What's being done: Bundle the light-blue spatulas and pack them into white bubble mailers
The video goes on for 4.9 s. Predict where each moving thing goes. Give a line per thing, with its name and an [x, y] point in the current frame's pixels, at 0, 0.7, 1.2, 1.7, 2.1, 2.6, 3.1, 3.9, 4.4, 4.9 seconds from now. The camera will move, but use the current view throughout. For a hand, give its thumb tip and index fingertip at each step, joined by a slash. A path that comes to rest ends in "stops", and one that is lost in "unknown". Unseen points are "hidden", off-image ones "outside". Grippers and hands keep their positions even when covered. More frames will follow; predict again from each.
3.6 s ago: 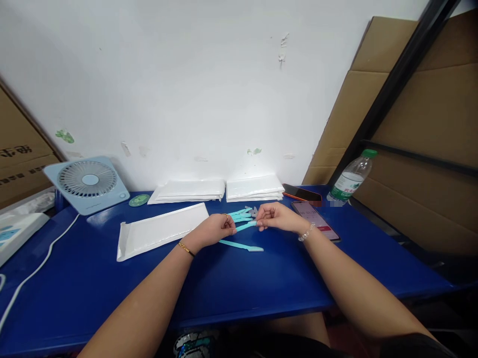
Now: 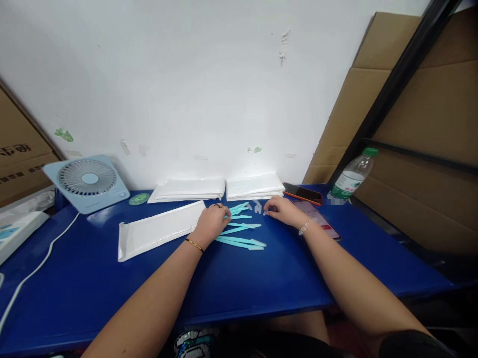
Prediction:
right hand: [268, 213]/[266, 212] [267, 219]/[268, 219] [259, 213]/[255, 212] [262, 212]/[257, 210] [263, 211]/[262, 214] [260, 211]/[258, 212] [259, 213]/[256, 214] [263, 204]/[262, 200] [264, 199]/[265, 199] [264, 198]/[266, 199]

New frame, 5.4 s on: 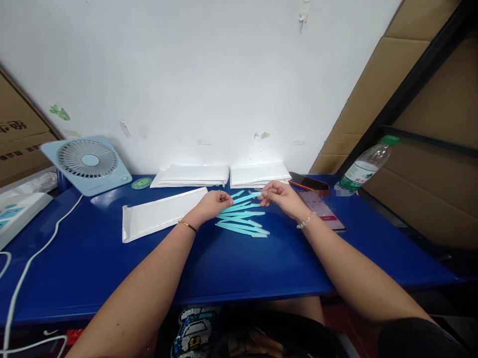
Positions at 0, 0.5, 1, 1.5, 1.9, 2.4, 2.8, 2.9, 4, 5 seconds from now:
bunch of light-blue spatulas: [242, 215] [242, 216] [241, 217] [241, 217] [242, 218] [241, 216] [241, 217] [242, 218] [257, 211] [268, 195]
left hand: [236, 204]/[231, 208] [228, 205]/[228, 208] [228, 204]/[227, 208] [230, 202]/[230, 208] [234, 202]/[233, 202] [227, 200]/[228, 202] [232, 203]/[233, 204] [236, 204]/[236, 202] [272, 218]/[263, 225] [191, 204]/[183, 199]
right hand: [264, 193]/[264, 194] [264, 194]/[263, 196] [264, 195]/[263, 197] [260, 199]/[254, 201] [257, 196]/[255, 198] [257, 197]/[255, 199] [252, 200]/[251, 202] [252, 201]/[251, 202] [248, 196]/[243, 199] [256, 196]/[252, 196]

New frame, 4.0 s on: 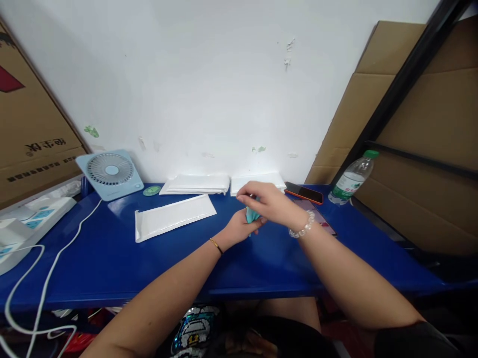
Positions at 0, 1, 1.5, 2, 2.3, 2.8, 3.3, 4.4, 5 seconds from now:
bunch of light-blue spatulas: [252, 214] [262, 200] [263, 201] [266, 200] [268, 201] [293, 178] [245, 171] hidden hidden
white bubble mailer: [176, 217] [178, 217] [215, 189] [223, 194] [228, 212] [235, 200] [226, 198] [214, 204] [188, 177]
left hand: [265, 221]/[258, 228] [195, 208]/[188, 205] [202, 185]/[200, 184] [201, 183]/[181, 180] [235, 234]/[240, 187] [237, 214]/[241, 191] [239, 201]/[232, 177] [220, 197]/[228, 190] [145, 182]/[142, 179]
right hand: [242, 199]/[239, 202] [251, 201]/[249, 202] [248, 202]/[251, 201] [257, 204]/[264, 206] [257, 207]/[266, 208] [292, 167]/[283, 175] [230, 168]/[229, 158] [217, 183]/[233, 181] [217, 171]/[218, 174]

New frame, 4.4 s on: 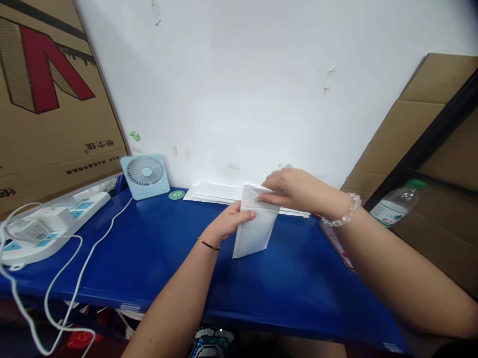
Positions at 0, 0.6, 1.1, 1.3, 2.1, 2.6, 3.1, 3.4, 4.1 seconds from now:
white bubble mailer: [255, 220] [218, 187] [226, 186] stops
white bubble mailer: [285, 197] [285, 197] [277, 198] [281, 195] [243, 208] [227, 180] [201, 210] [193, 230] [191, 228]
bunch of light-blue spatulas: hidden hidden hidden hidden [279, 236] [260, 233] [255, 241] [266, 243] [267, 242]
left hand: [258, 212]/[262, 205] [180, 187]/[176, 184] [226, 195]/[223, 191] [251, 205]/[246, 201] [242, 189]/[227, 175] [242, 162]/[227, 145] [235, 219]/[234, 189] [246, 234]/[242, 213] [256, 224]/[253, 225]
right hand: [260, 199]/[272, 197] [243, 183]/[242, 186] [289, 206]/[283, 198] [297, 199]/[294, 196] [276, 250]/[268, 218] [263, 245]/[256, 226] [267, 252]/[256, 233] [281, 229]/[273, 225] [291, 227]/[293, 227]

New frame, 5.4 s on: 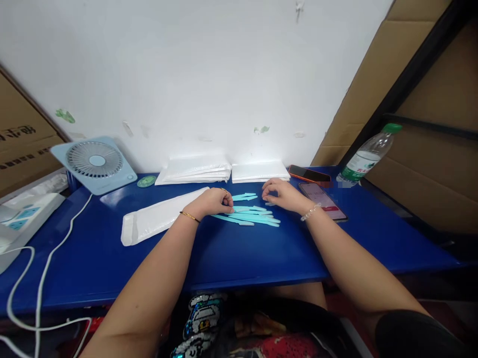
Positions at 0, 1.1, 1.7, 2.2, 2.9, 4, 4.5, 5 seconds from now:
left hand: [234, 211]/[231, 208] [238, 201]/[235, 204] [235, 199]/[234, 200] [243, 205]/[241, 207] [245, 210]/[244, 209] [246, 209]/[243, 210] [237, 204]/[234, 201] [241, 205]/[238, 208]
right hand: [264, 198]/[264, 200] [257, 199]/[259, 200] [268, 196]/[270, 196] [260, 206]/[262, 206] [262, 211]/[267, 211] [266, 207]/[270, 208] stops

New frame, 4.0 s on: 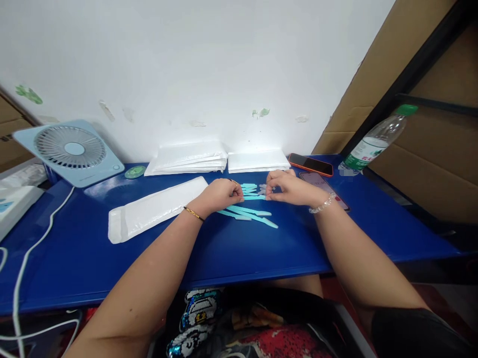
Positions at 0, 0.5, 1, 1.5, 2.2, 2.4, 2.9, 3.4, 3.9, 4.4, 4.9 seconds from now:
bunch of light-blue spatulas: [249, 204] [243, 201] [246, 200] [245, 198] [241, 194] [242, 195] [243, 191] [240, 191] [243, 191] [246, 193] [246, 193]
left hand: [243, 200]/[240, 202] [234, 195]/[231, 192] [238, 197]/[235, 200] [242, 210]/[239, 211] [227, 218]/[227, 212] [231, 214]/[228, 212] [230, 198]/[225, 198] [231, 182]/[233, 193] [236, 187]/[235, 198] [247, 210]/[243, 212] [235, 198]/[233, 197]
right hand: [265, 198]/[269, 199] [268, 199]/[270, 197] [266, 196]/[269, 198] [266, 205]/[269, 205] [266, 193]/[264, 194] [258, 209]/[254, 205] [265, 183]/[262, 180] [268, 173]/[266, 173] [258, 181]/[258, 180] [265, 187]/[267, 187] [264, 191]/[267, 192]

